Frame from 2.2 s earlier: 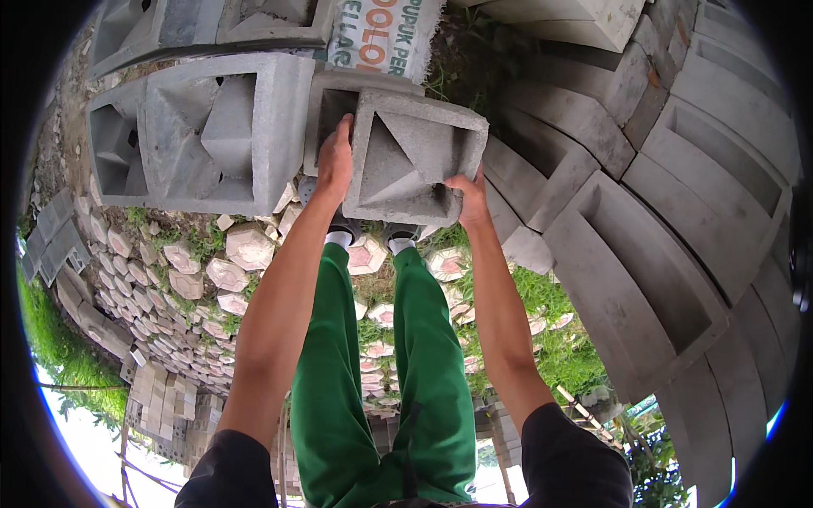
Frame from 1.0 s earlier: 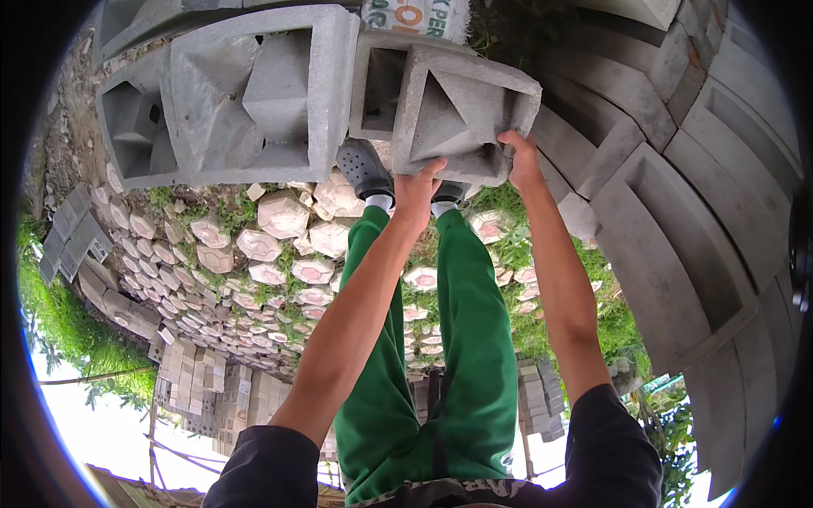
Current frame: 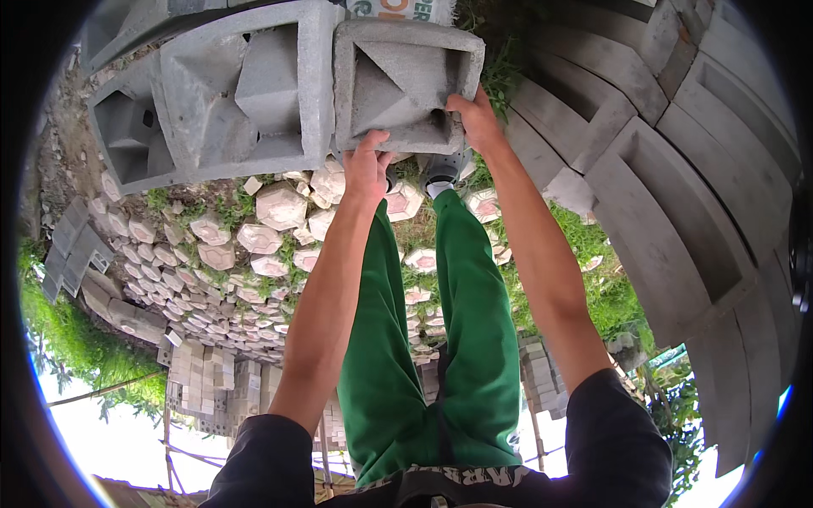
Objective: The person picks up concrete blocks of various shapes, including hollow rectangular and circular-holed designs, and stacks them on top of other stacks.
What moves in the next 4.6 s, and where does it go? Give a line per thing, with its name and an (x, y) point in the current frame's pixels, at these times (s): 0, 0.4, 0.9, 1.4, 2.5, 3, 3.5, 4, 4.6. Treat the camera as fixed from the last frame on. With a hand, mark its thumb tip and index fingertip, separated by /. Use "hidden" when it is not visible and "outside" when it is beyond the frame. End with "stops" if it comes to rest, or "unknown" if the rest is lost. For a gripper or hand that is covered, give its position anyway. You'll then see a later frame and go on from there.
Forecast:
left hand: (384, 135)/(365, 124) (374, 134)/(361, 125) (398, 225)/(410, 240) (354, 312)/(371, 342) (526, 389)/(531, 383) (522, 402)/(533, 401) (531, 408)/(532, 402) (507, 406)/(504, 403) (490, 410)/(494, 408)
right hand: (447, 104)/(450, 77) (437, 101)/(439, 73) (485, 195)/(494, 170) (557, 308)/(526, 311) (501, 426)/(489, 422) (478, 425)/(474, 422) (492, 427)/(491, 424) (480, 418)/(480, 415) (471, 415)/(468, 414)

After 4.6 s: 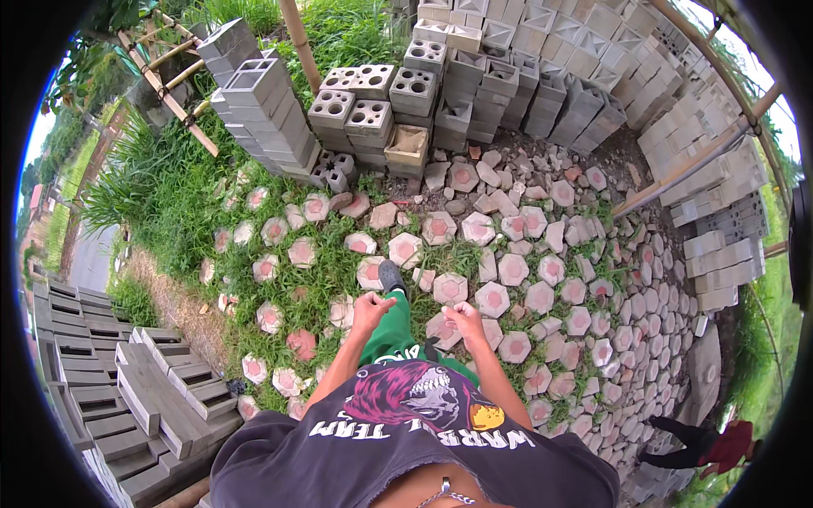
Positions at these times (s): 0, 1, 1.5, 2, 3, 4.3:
gray concrete block with five round holes: (413, 88) (413, 88) (413, 88) (414, 101) (444, 149) (332, 293)
left hand: (394, 299)/(384, 307) (381, 132)/(381, 140) (395, 97)/(382, 102) (400, 94)/(382, 101) (414, 156)/(434, 165) (372, 339)/(357, 330)
right hand: (444, 309)/(450, 312) (453, 134)/(453, 137) (428, 98)/(439, 106) (423, 101)/(430, 97) (467, 153)/(467, 152) (293, 268)/(316, 279)

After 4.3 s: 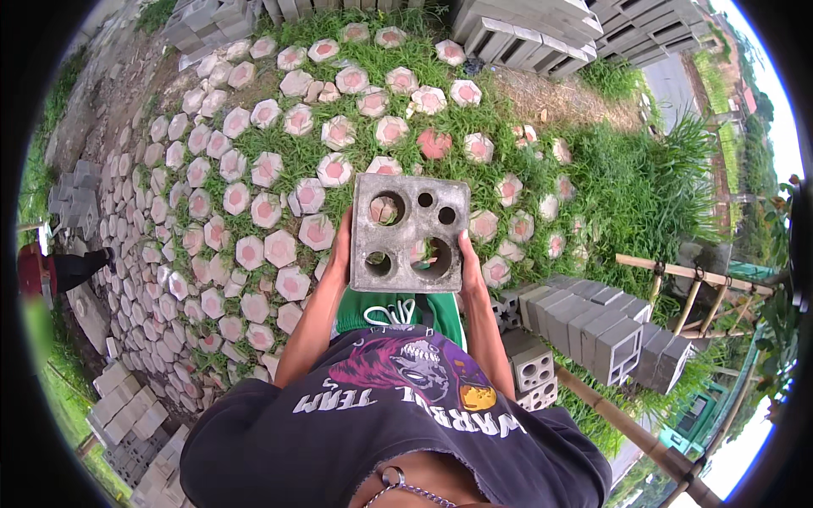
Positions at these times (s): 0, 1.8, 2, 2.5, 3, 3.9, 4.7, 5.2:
gray concrete block with five round holes: (409, 234) (222, 2) outside outside outside outside outside outside
left hand: (350, 211)/(372, 208) (200, 42)/(218, 39) (195, 32)/(212, 31) (190, 18)/(207, 18) (190, 8)/(199, 12) outside/(199, 6) (222, 2)/(222, 8) (223, 2)/(222, 8)
right hand: (464, 230)/(439, 231) outside/(253, 6) outside outside outside outside outside/(251, 1) outside/(247, 3)

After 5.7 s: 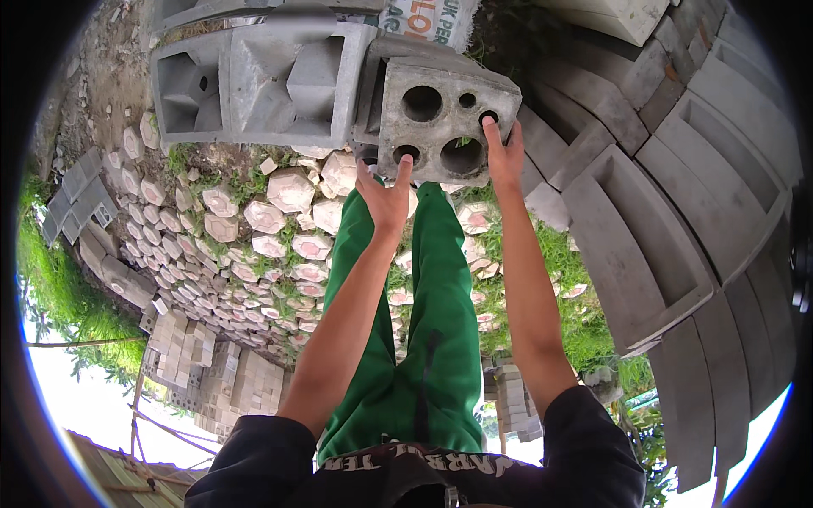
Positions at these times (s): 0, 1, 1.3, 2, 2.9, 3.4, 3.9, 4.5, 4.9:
gray concrete block with five round holes: (446, 123) (421, 111) (423, 110) (437, 114) (437, 114) (437, 114) (437, 114) hidden hidden
left hand: (407, 159)/(364, 157) (389, 144)/(386, 142) (387, 143)/(384, 141) (349, 205)/(351, 215) (535, 390)/(511, 392) (496, 440)/(489, 432) (480, 445)/(482, 441) (481, 432)/(490, 430) (508, 434)/(516, 433)
right hand: (488, 118)/(501, 111) (474, 108)/(482, 100) (469, 105)/(481, 98) (453, 175)/(450, 177) (511, 421)/(509, 410) (450, 437)/(435, 435) (467, 444)/(450, 437) (458, 426)/(454, 424) (480, 433)/(475, 432)

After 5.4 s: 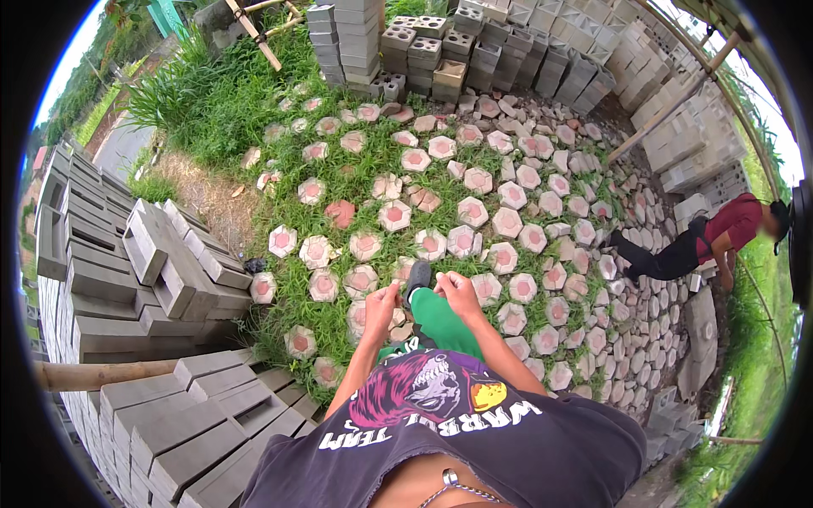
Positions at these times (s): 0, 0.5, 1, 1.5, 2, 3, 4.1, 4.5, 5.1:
beige concrete block with five rough holes: (457, 42) (457, 42) (457, 42) (457, 42) (457, 42) (457, 42) (460, 46) (457, 46) (428, 28)
left hand: (397, 283)/(399, 302) (404, 166)/(409, 173) (428, 118)/(420, 118) (422, 69)/(413, 70) (429, 51)/(426, 53) (449, 43)/(442, 42) (449, 48)/(444, 48) (446, 49)/(435, 50) (404, 38)/(423, 40)
right hand: (440, 275)/(440, 290) (457, 165)/(454, 167) (460, 129)/(457, 132) (451, 82)/(450, 86) (459, 53)/(458, 57) (469, 50)/(474, 56) (470, 58)/(471, 60) (474, 56)/(474, 60) (449, 34)/(445, 34)

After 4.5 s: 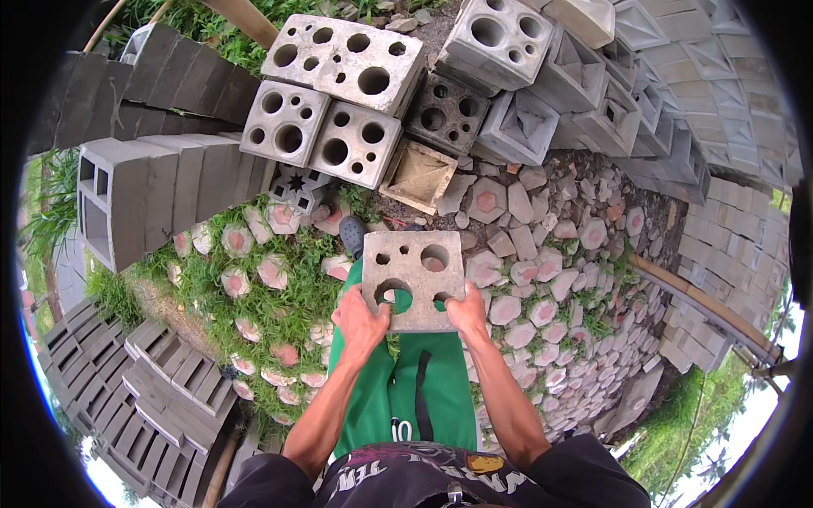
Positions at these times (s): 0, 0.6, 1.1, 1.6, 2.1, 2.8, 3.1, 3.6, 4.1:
beige concrete block with five rough holes: (413, 279) (307, 395) (236, 482) outside outside outside outside outside outside
left hand: (380, 302)/(355, 286) (269, 390)/(309, 383) (250, 494)/(240, 472) outside/(283, 500) outside outside outside outside outside
right hand: (452, 300)/(457, 281) (369, 380)/(363, 344) (200, 453)/(212, 439) (225, 491)/(239, 483) (273, 507)/(280, 497) outside outside outside outside

